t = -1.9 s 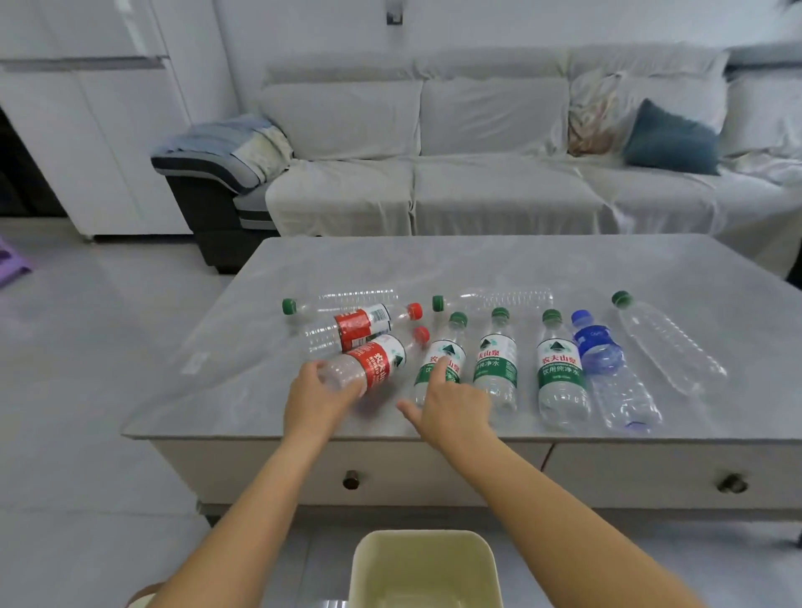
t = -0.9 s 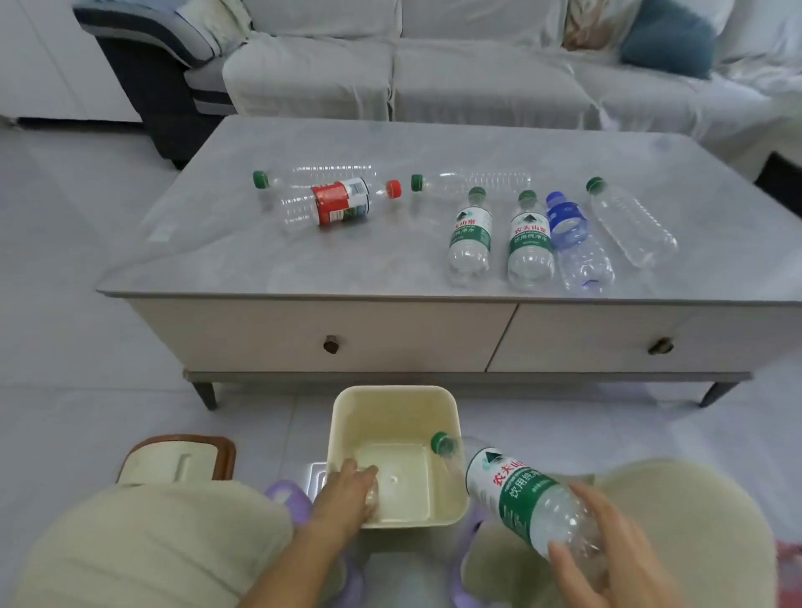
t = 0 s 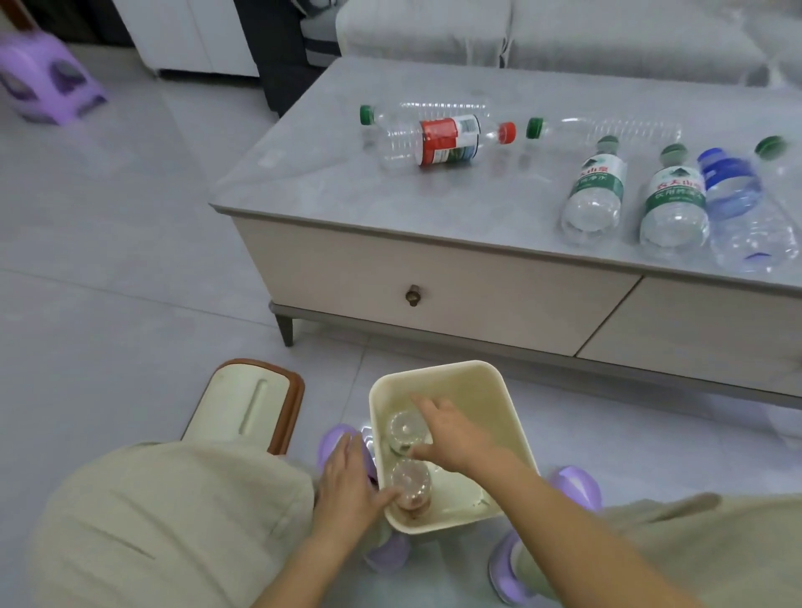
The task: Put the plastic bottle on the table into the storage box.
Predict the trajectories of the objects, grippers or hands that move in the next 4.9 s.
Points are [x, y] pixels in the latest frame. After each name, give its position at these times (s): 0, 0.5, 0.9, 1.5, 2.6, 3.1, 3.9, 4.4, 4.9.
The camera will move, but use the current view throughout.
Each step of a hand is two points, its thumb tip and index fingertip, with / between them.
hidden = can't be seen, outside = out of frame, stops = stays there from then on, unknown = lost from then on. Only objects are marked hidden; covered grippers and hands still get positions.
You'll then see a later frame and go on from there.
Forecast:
green-label plastic bottle: [407, 434] [421, 413] [421, 413] hidden [419, 422] [426, 417] [431, 431] stops
green-label plastic bottle: [597, 191] [597, 191] [587, 185] [467, 417] [452, 449] stops
green-label plastic bottle: [675, 201] [675, 201] [675, 201] [675, 201] [675, 201] [680, 192] [517, 353] [532, 462] [557, 450]
left hand: [402, 481]/[356, 428] [398, 468]/[405, 445] [392, 420]/[361, 389] [495, 428]/[461, 378] [436, 470]/[422, 422] [451, 440]/[436, 404] [519, 337]/[482, 302] [500, 456]/[457, 376] [467, 423]/[433, 373]
right hand: [408, 448]/[414, 397] [576, 274]/[582, 258] [568, 197]/[620, 183] [513, 400]/[530, 330] [576, 338]/[578, 324] [652, 212]/[703, 210] [494, 450]/[522, 370] [503, 402]/[506, 359] [591, 344]/[601, 317]

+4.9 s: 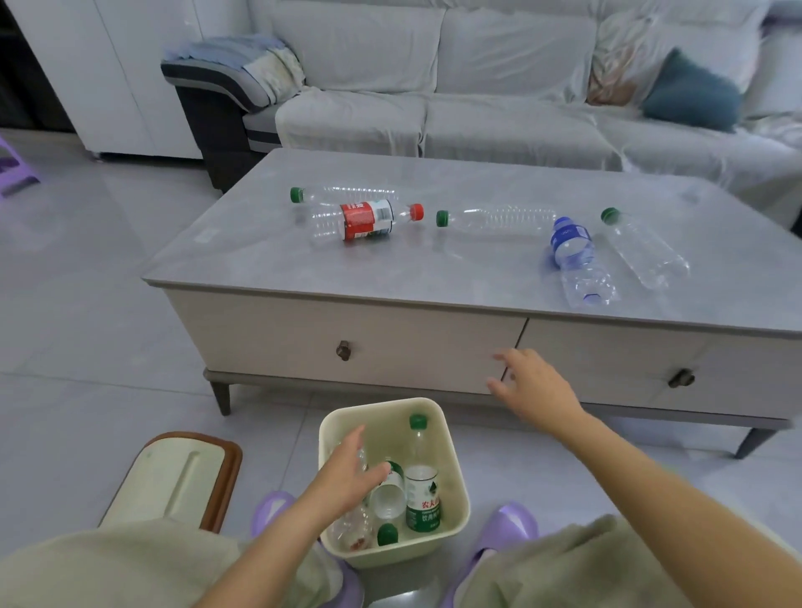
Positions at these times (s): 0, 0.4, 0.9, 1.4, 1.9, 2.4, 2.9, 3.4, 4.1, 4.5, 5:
blue-label plastic bottle: [580, 262] [590, 255] [570, 253] [609, 257] [471, 353] [431, 481] stops
clear green-capped bottle: [647, 249] [647, 249] [647, 249] [647, 249] [647, 249] [647, 249] [647, 249] [647, 249] [647, 249] [647, 249] [536, 319]
left hand: [390, 463]/[360, 420] [389, 432]/[365, 396] [386, 430]/[368, 400] [364, 416]/[347, 389] [363, 456]/[349, 436] [331, 487]/[316, 466] [346, 476]/[336, 455] [349, 484]/[341, 464] [370, 462]/[370, 445] unknown
right hand: [487, 378]/[494, 354] [570, 277]/[606, 260] [587, 305]/[596, 251] [583, 296]/[583, 279] [516, 348]/[503, 327] [433, 420]/[443, 395] [468, 427]/[478, 399] [464, 434]/[473, 401] [676, 283]/[710, 268] unknown

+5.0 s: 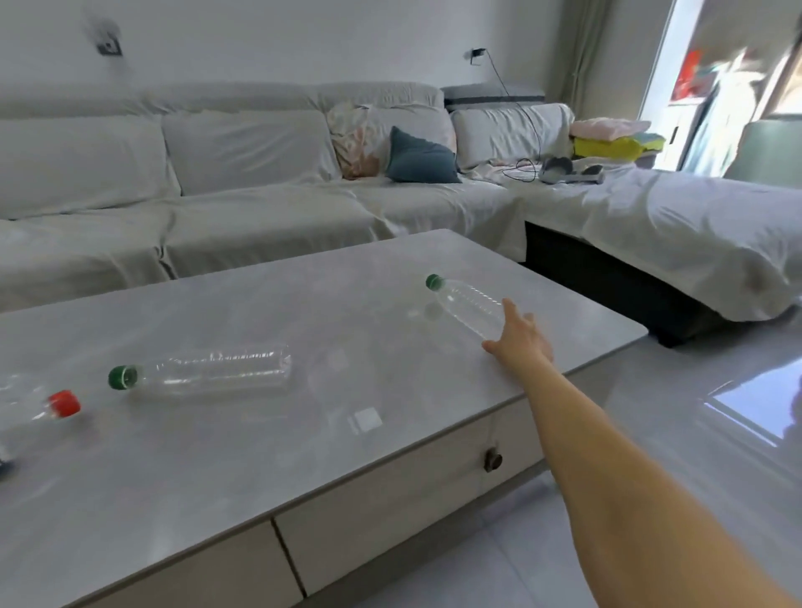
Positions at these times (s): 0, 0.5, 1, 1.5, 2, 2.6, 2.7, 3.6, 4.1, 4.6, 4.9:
red-label plastic bottle: [13, 420] [13, 420] [13, 420] [13, 420] [13, 420] outside outside outside outside outside outside

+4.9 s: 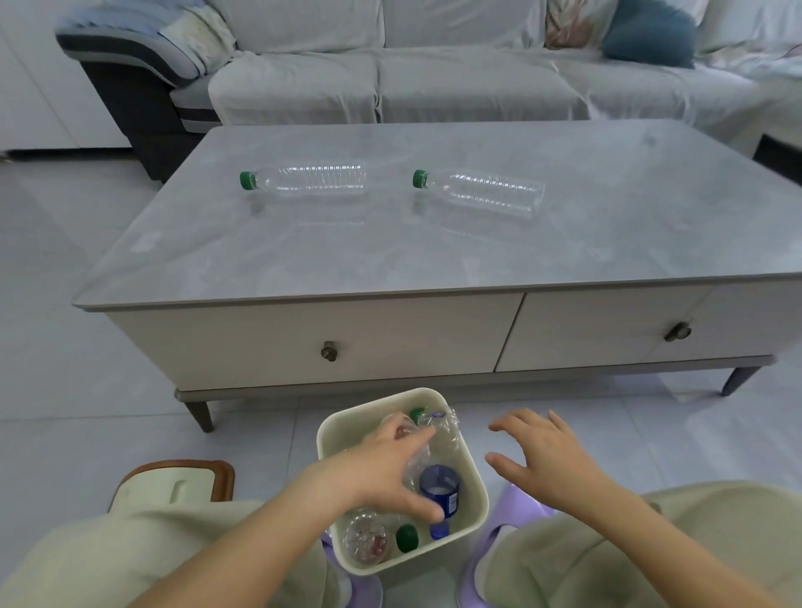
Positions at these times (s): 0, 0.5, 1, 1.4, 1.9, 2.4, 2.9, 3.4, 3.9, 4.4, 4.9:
red-label plastic bottle: [411, 451] [419, 454] [421, 464] [408, 462] [423, 444] [421, 450] [408, 464] [411, 440] [411, 440] [415, 471] [401, 403]
clear green-capped bottle: [481, 192] [481, 192] [481, 192] [481, 192] [481, 192] [481, 192] [481, 192] [481, 192] [481, 195] [466, 248] [498, 403]
left hand: [440, 511]/[436, 418] [426, 475]/[426, 431] [434, 498]/[428, 450] [422, 564]/[394, 461] [369, 472]/[370, 450] [349, 476]/[372, 432] [383, 440]/[368, 415] [387, 424]/[369, 406] [372, 354]/[351, 349] [401, 510]/[396, 435] [382, 379]/[364, 396]
right hand: [485, 447]/[485, 418] [444, 460]/[444, 425] [449, 468]/[447, 431] [441, 538]/[392, 474] [427, 490]/[423, 428] [436, 496]/[417, 438] [407, 522]/[391, 472] [482, 285]/[490, 274] [507, 225]/[525, 180] [489, 309]/[515, 260] [505, 411]/[531, 360]

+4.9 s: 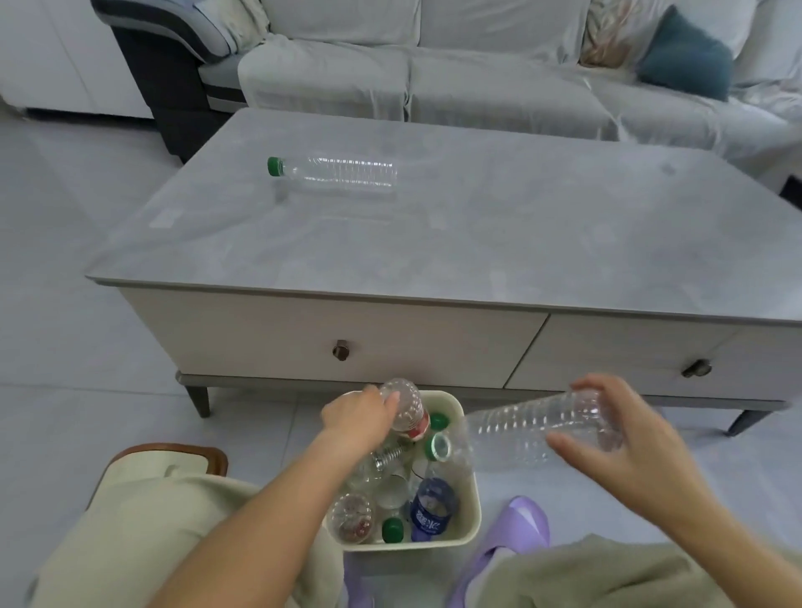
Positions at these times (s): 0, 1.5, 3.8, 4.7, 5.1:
red-label plastic bottle: [406, 410] [439, 415] hidden [386, 409] [410, 385]
clear green-capped bottle: [526, 430] [399, 462] stops
clear green-capped bottle: [335, 172] [335, 172] hidden [480, 470] [491, 486]
left hand: [396, 387]/[374, 401] [378, 474]/[370, 428] unknown
right hand: [538, 441]/[565, 388] [431, 447]/[440, 414] unknown

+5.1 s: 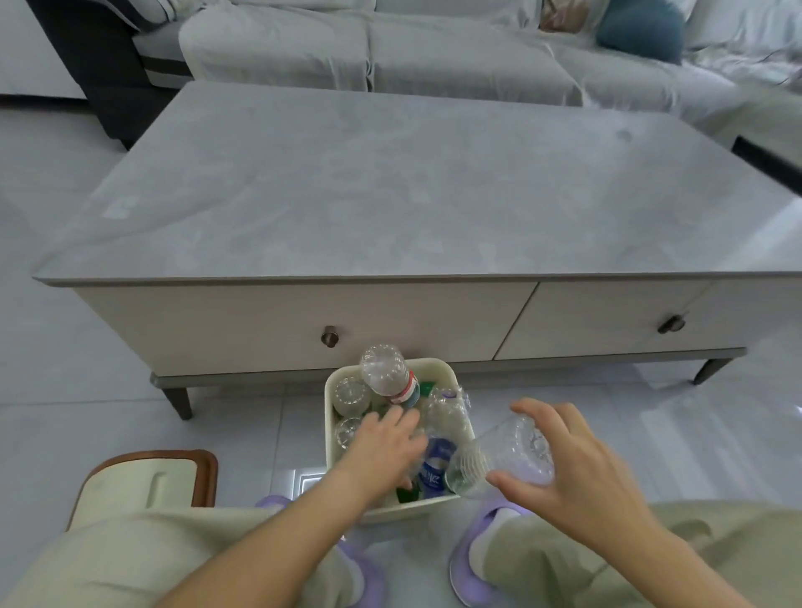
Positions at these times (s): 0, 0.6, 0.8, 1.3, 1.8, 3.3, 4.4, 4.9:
red-label plastic bottle: [390, 376] [390, 376] [390, 376] [390, 376] [390, 376] [399, 327] [436, 404] [409, 390]
clear green-capped bottle: [501, 456] [466, 464] [478, 460] [429, 458] [411, 494] [407, 486] stops
left hand: [392, 487]/[402, 445] [405, 492]/[418, 487] [397, 491]/[418, 484] [388, 464]/[391, 443] [409, 371]/[405, 360] [414, 328]/[399, 292] [438, 419]/[436, 381] [234, 516]/[201, 525]
right hand: [490, 485]/[509, 415] [460, 486]/[483, 432] [471, 480]/[493, 425] [409, 478]/[419, 414] [393, 532]/[408, 486] [425, 406]/[409, 379] [420, 486]/[437, 449] [411, 446]/[426, 406]

